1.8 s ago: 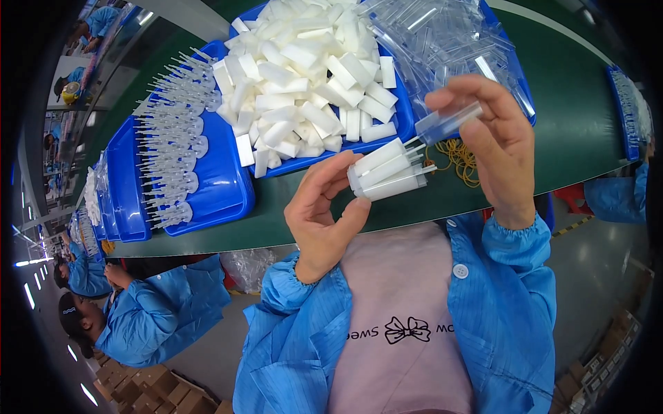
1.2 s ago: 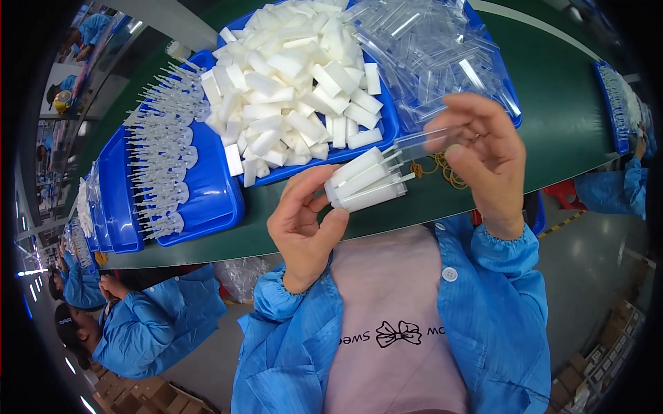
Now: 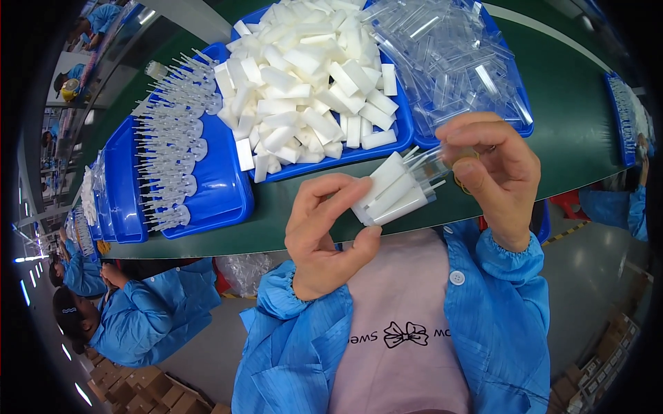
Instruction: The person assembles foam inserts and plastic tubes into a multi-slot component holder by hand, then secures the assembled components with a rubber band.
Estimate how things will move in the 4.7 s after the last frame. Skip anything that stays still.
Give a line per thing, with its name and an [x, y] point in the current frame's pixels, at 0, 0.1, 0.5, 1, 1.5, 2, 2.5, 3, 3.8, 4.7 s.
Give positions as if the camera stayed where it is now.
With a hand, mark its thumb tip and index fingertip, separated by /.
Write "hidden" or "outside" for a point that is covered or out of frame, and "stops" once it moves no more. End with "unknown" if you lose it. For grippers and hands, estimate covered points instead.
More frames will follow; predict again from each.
multi-slot holder with foam and tubes: [390, 191] [392, 193] [405, 207] [395, 207] [383, 178] [388, 182] [402, 195] [394, 189] [370, 175] [382, 183]
clear plastic tube: [440, 162] [439, 165] [441, 179] [421, 192] [436, 174] [432, 178] [411, 202] [400, 195] hidden hidden
left hand: [371, 230]/[362, 185] [374, 230]/[369, 188] [379, 241]/[386, 205] [371, 239]/[381, 206] [369, 211]/[323, 154] [370, 211]/[350, 166] [387, 230]/[373, 182] [379, 222]/[363, 183] [356, 207]/[340, 167] [373, 220]/[349, 178]
right hand: [453, 167]/[453, 139] [452, 169]/[451, 143] [465, 178]/[463, 156] [445, 190]/[443, 169] [453, 178]/[455, 142] [452, 180]/[459, 160] [432, 211]/[440, 194] [424, 192]/[428, 180] [451, 86]/[465, 74] [440, 146]/[447, 92]

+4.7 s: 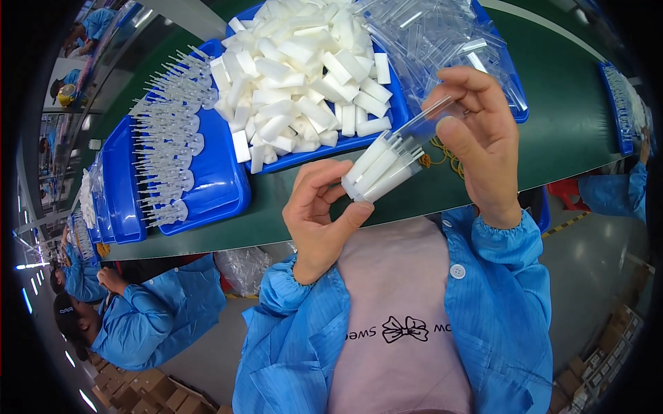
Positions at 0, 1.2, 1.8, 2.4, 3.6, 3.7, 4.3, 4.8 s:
multi-slot holder with foam and tubes: [380, 169] [383, 177] [388, 178] [391, 189] [331, 201] [329, 199] [402, 200] [350, 176]
clear plastic tube: [427, 122] [428, 151] [420, 154] [401, 198] hidden hidden hidden hidden
yellow rubber band: hidden hidden hidden hidden [434, 160] [434, 160] [428, 166] [393, 180]
left hand: [372, 206]/[346, 165] [379, 214]/[360, 171] [379, 216]/[369, 177] [374, 220]/[319, 137] [354, 219]/[353, 177] [345, 219]/[352, 165] [410, 210]/[405, 183] [391, 205]/[382, 172]
right hand: [437, 126]/[441, 73] [438, 164]/[438, 123] [429, 168]/[429, 127] [440, 181]/[436, 159] [440, 168]/[444, 164] [441, 166]/[444, 162] [454, 141]/[445, 149] [429, 196]/[428, 180]

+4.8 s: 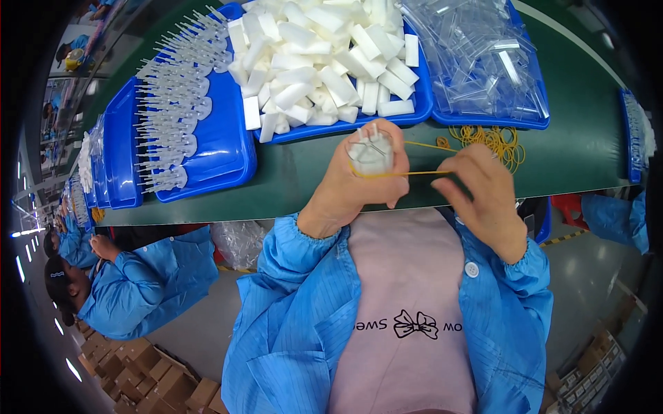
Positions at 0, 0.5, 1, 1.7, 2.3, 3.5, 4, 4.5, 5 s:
multi-slot holder with foam and tubes: [371, 154] [360, 201] [410, 206] outside outside stops
yellow rubber band: [412, 166] [414, 184] hidden hidden hidden hidden hidden hidden hidden
white pronged component holder: hidden hidden [164, 180] [164, 180] [160, 180] [162, 186] [277, 150] [377, 174] [437, 186]
white foam insert: hidden hidden hidden hidden hidden hidden [395, 8] [500, 94] [483, 134]
left hand: [410, 191]/[403, 155] [391, 241]/[404, 148] [407, 190]/[415, 124] [184, 182]/[186, 175] [172, 179]/[163, 182] [156, 206]/[153, 198] [270, 173]/[259, 161] [348, 200]/[347, 184] [404, 209]/[410, 189]
right hand: [444, 187]/[447, 171] [481, 185]/[452, 126] [408, 210]/[399, 180] outside [411, 22]/outside [446, 23]/outside [414, 16]/[408, 5] [512, 91]/[487, 88] [498, 117]/[482, 107]

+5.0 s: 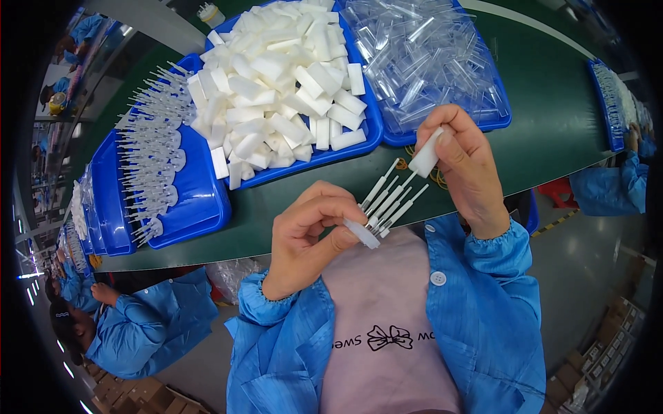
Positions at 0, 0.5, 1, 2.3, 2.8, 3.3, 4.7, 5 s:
white pronged component holder: [379, 215] [380, 225] [348, 194] [342, 185] [352, 192] [357, 194] [330, 169] [335, 172]
white foam insert: [428, 152] [416, 193] [355, 183] [354, 179] [368, 189] [370, 194] hidden hidden
white foam insert: [355, 79] [355, 79] [355, 79] [379, 103] [378, 136] [383, 148] hidden hidden
left hand: [358, 237]/[361, 218] [359, 254]/[362, 234] [339, 218]/[321, 187] [317, 208]/[316, 186] [336, 213]/[340, 196] [341, 217]/[349, 202] [319, 197]/[315, 181] [319, 199]/[318, 182]
right hand: [440, 133]/[425, 124] [434, 174]/[427, 166] [379, 116]/[377, 93] [398, 99]/[371, 58] [392, 115]/[368, 88] [393, 133]/[376, 104] [350, 84]/[334, 63] [348, 89]/[328, 71]

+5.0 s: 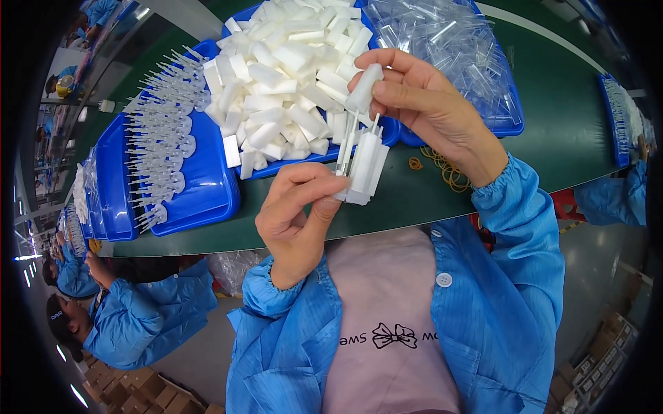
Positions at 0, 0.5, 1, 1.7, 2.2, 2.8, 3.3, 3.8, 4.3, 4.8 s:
white pronged component holder: [360, 168] [348, 172] [357, 180] [336, 161] [349, 178] [340, 185] [349, 198] [366, 202] [371, 203] [365, 200]
white foam insert: [365, 89] [370, 118] [356, 168] hidden hidden hidden hidden hidden hidden hidden
white foam insert: hidden hidden hidden hidden [349, 117] [353, 119] [361, 136] [382, 165] [388, 187] [383, 197]
left hand: [339, 194]/[339, 177] [337, 196]/[341, 181] [340, 194]/[325, 167] [318, 186]/[310, 167] [329, 202]/[325, 182] [320, 207]/[315, 192] [329, 223]/[331, 206] [346, 246]/[363, 230] [350, 250]/[375, 233] [355, 238]/[372, 222]
right hand: [377, 85]/[355, 65] [384, 100]/[367, 97] [370, 163]/[362, 154] [362, 94]/[361, 86] [362, 125]/[353, 111] [372, 122]/[361, 105] [380, 137]/[365, 120] [368, 134]/[383, 153] [376, 158]/[388, 170] [386, 178]/[389, 179]

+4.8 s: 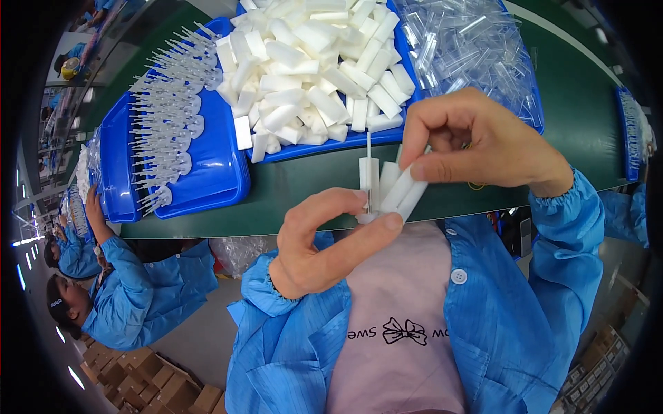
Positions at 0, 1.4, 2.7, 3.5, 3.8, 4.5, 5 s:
white pronged component holder: [386, 194] [363, 162] [389, 159] [334, 151] [340, 159] [383, 165] [376, 176]
white foam insert: hidden [385, 55] [386, 152] hidden hidden hidden hidden
clear plastic tube: hidden hidden hidden hidden hidden [427, 147] [418, 174]
left hand: [372, 232]/[394, 218] [341, 185]/[345, 170] [380, 191]/[337, 120] [321, 166]/[325, 122] [345, 180]/[333, 125] [380, 191]/[365, 140] [379, 194]/[358, 153]
right hand: [412, 172]/[413, 174] [403, 61]/[390, 52] [405, 143]/[405, 139] [435, 68]/[435, 42] [412, 54]/[421, 33] [441, 158]/[431, 116] [426, 187]/[429, 153]

